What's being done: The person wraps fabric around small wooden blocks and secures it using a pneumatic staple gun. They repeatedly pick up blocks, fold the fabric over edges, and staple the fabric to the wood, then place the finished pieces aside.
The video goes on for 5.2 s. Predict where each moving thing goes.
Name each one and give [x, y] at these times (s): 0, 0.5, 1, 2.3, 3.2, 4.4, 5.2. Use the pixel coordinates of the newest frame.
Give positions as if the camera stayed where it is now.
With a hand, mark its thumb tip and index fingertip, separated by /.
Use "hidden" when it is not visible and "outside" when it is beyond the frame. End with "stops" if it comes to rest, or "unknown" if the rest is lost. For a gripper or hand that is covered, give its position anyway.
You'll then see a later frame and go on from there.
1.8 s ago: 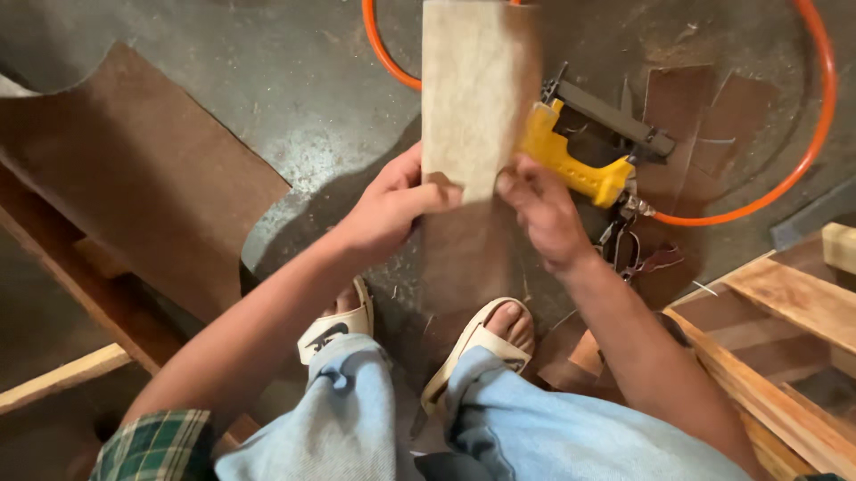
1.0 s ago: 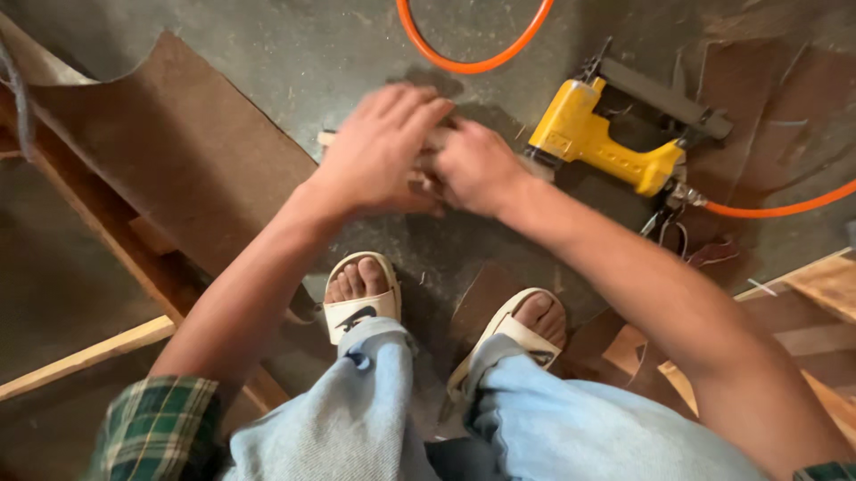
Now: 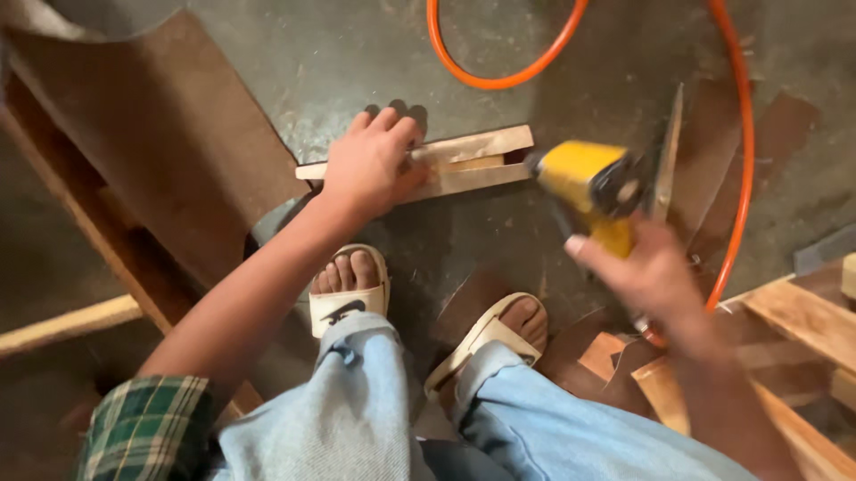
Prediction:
yellow pneumatic staple gun: [591, 194] [544, 194] [545, 224] [629, 155] [629, 155] [629, 155] [596, 141]
wooden block wrapped in beige fabric: [417, 166] [437, 170] [488, 174] [499, 180] [440, 185] [441, 218] [440, 209]
left hand: [421, 174]/[410, 143] [439, 169]/[429, 151] [485, 167]/[475, 137] [486, 154]/[489, 120] [427, 170]/[444, 137] [461, 222]/[502, 138] [472, 221]/[502, 154]
right hand: [580, 242]/[587, 210] [536, 240]/[551, 214] [545, 266]/[553, 240] [535, 208]/[563, 163] [469, 201]/[494, 160] [493, 183]/[496, 169] [653, 179]/[616, 112]

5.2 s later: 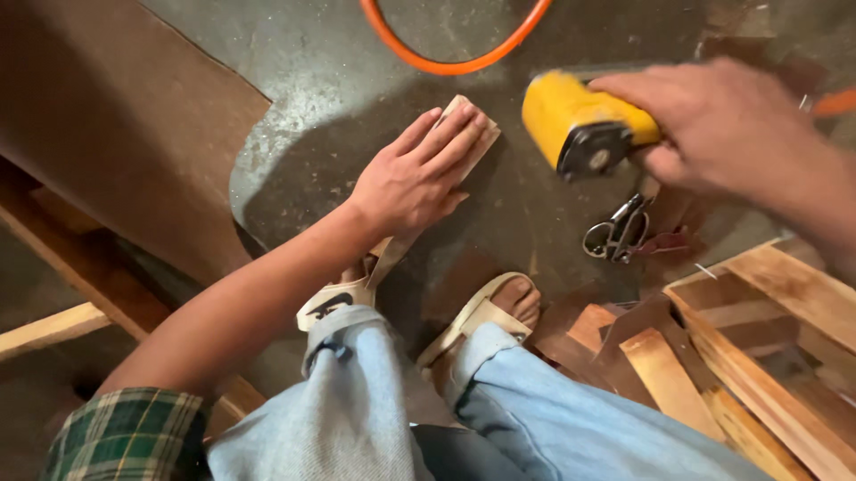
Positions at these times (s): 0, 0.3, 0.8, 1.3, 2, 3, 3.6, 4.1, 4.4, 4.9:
yellow pneumatic staple gun: [595, 118] [578, 124] [567, 126] [563, 115] [565, 103] [617, 118] stops
wooden block wrapped in beige fabric: [425, 190] [426, 189] [427, 193] [427, 191] [431, 179] [457, 212] [406, 174] [399, 184] [416, 196] [424, 259]
left hand: [459, 200]/[491, 129] [460, 200]/[488, 133] [458, 207]/[489, 143] [460, 204]/[488, 142] [420, 262]/[429, 207] [380, 244]/[402, 182] [378, 190]/[365, 140] [389, 179]/[380, 151] [423, 168]/[392, 173] [417, 254]/[406, 238]
right hand: [651, 154]/[616, 79] [635, 139]/[568, 99] [634, 141]/[562, 100] [631, 128]/[562, 83] [624, 116]/[567, 66] [440, 248]/[448, 197] [433, 196]/[459, 148] [430, 199]/[452, 161] [439, 181]/[454, 176] [438, 255]/[433, 206]

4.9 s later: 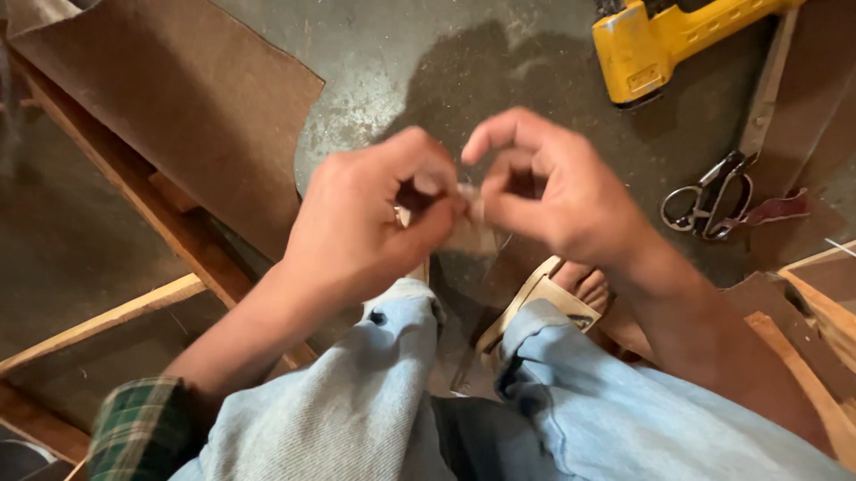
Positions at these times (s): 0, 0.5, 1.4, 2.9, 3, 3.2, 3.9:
yellow pneumatic staple gun: [673, 33] [673, 33] [673, 33] [454, 128] [451, 126] [446, 143] [438, 172]
wooden block wrapped in beige fabric: [461, 214] [425, 282] [433, 76] [316, 89] [316, 88] [321, 93] [336, 82]
left hand: [452, 206]/[439, 189] [405, 364]/[470, 297] [471, 189]/[499, 99] [406, 124]/[411, 82] [406, 123]/[410, 83] [407, 124]/[407, 81] [403, 109]/[407, 72]
right hand: [478, 211]/[472, 160] [458, 333]/[463, 294] [478, 165]/[486, 144] [504, 161]/[499, 121] [503, 165]/[497, 123] [504, 174]/[495, 130] [499, 196]/[481, 155]

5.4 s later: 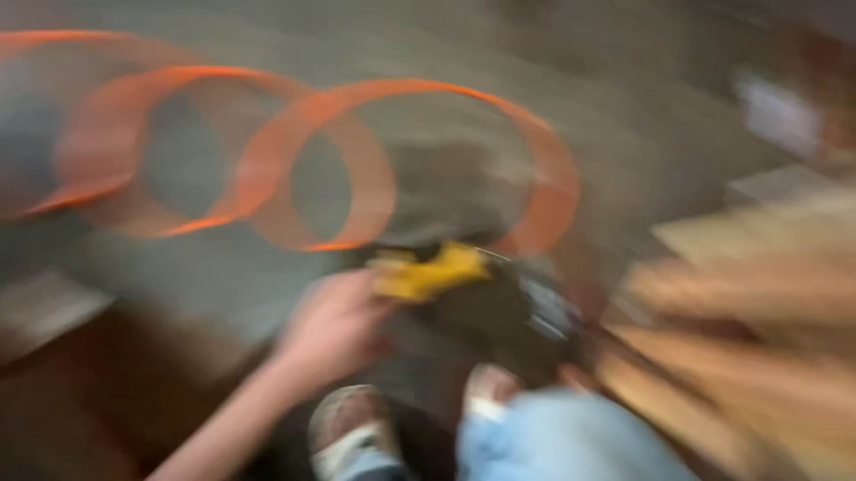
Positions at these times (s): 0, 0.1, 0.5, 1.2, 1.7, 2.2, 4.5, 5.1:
bare wooden block: [649, 403] [649, 403] [649, 403] [649, 403] [661, 404] [654, 394] [350, 289] [386, 328]
brown fabric piece with beige reverse: hidden hidden hidden hidden [623, 390] [616, 371] [291, 222] [314, 234]
left hand: [378, 345]/[387, 312] [393, 327]/[409, 295] unknown

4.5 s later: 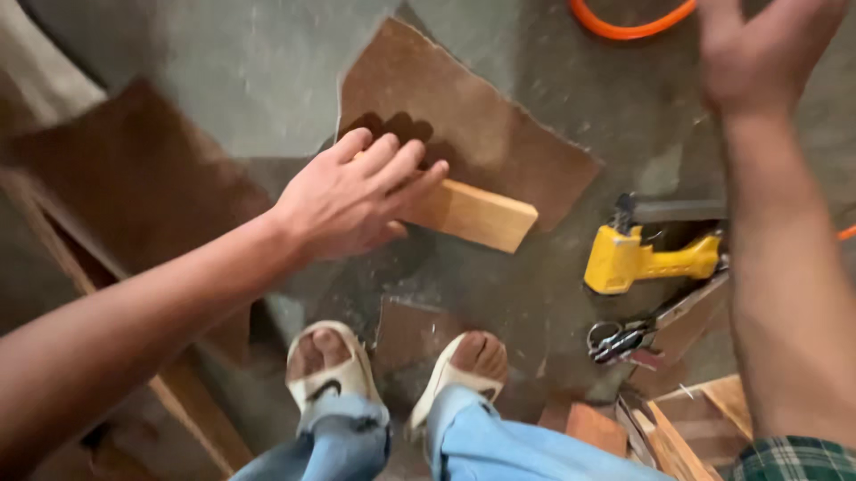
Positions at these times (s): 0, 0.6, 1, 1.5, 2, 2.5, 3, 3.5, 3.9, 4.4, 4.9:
yellow pneumatic staple gun: [653, 247] [653, 247] [653, 247] [653, 247] [653, 247] [653, 247] [653, 247] [653, 247] [653, 247] [580, 172] [534, 158]
bare wooden block: [448, 207] [448, 275] [435, 156] [455, 167] [458, 165] [459, 169] [470, 170] [462, 156] [433, 123] [432, 144] [431, 148]
brown fabric piece with beige reverse: [448, 127] [464, 158] [444, 146] [459, 162] [454, 157] [455, 162] [457, 158] [455, 142] [419, 120] [427, 141] [427, 148]
left hand: [396, 224]/[443, 150] [361, 184]/[380, 141] [323, 176]/[338, 102] [360, 187]/[381, 107] [353, 177]/[374, 115] [352, 181]/[371, 117] [411, 181]/[416, 166] [438, 175]/[449, 140] [393, 162]/[395, 137] [410, 192]/[398, 170] [408, 189]/[399, 171]
right hand: [718, 2]/outside [504, 298]/[477, 245] [472, 198]/[469, 134] [545, 227]/[579, 151] [536, 209]/[553, 154] [507, 227]/[530, 200] [464, 235]/[468, 224] [486, 184]/[496, 178] [650, 288]/[670, 261] [563, 220]/[571, 180] [531, 208]/[537, 177]

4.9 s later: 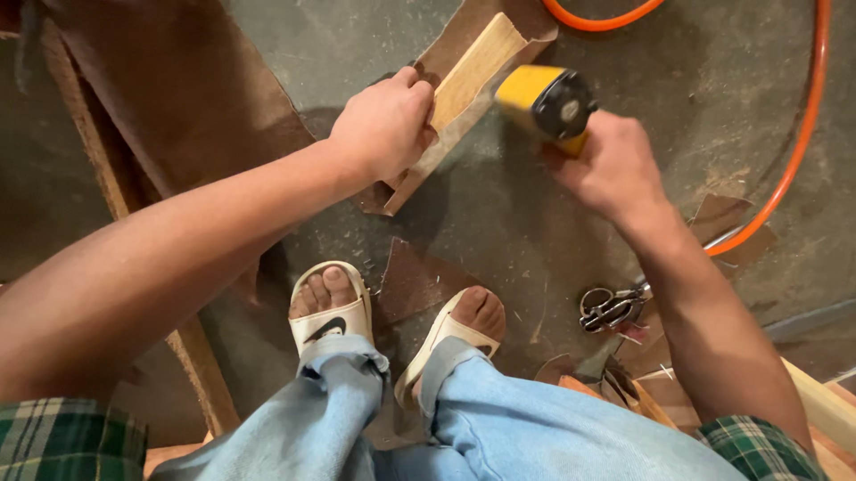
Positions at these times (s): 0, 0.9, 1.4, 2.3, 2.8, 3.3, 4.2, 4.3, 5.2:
yellow pneumatic staple gun: [548, 107] [457, 197] [563, 178] [540, 197] [540, 197] [540, 197] [528, 132] [525, 139] [588, 125]
bare wooden block: [452, 96] [458, 91] [458, 88] [481, 125] [473, 99] [465, 76] [460, 110] [460, 112] [456, 124]
brown fabric piece with beige reverse: [448, 96] [454, 95] [458, 88] [480, 132] [473, 94] [467, 60] [461, 95] [461, 97] [463, 117]
left hand: [427, 135]/[420, 117] [412, 123]/[420, 118] [431, 164]/[459, 71] [468, 46]/[481, 40] unknown
right hand: [543, 153]/[549, 127] [479, 232]/[477, 199] [537, 218]/[558, 174] [506, 118]/[491, 103] unknown

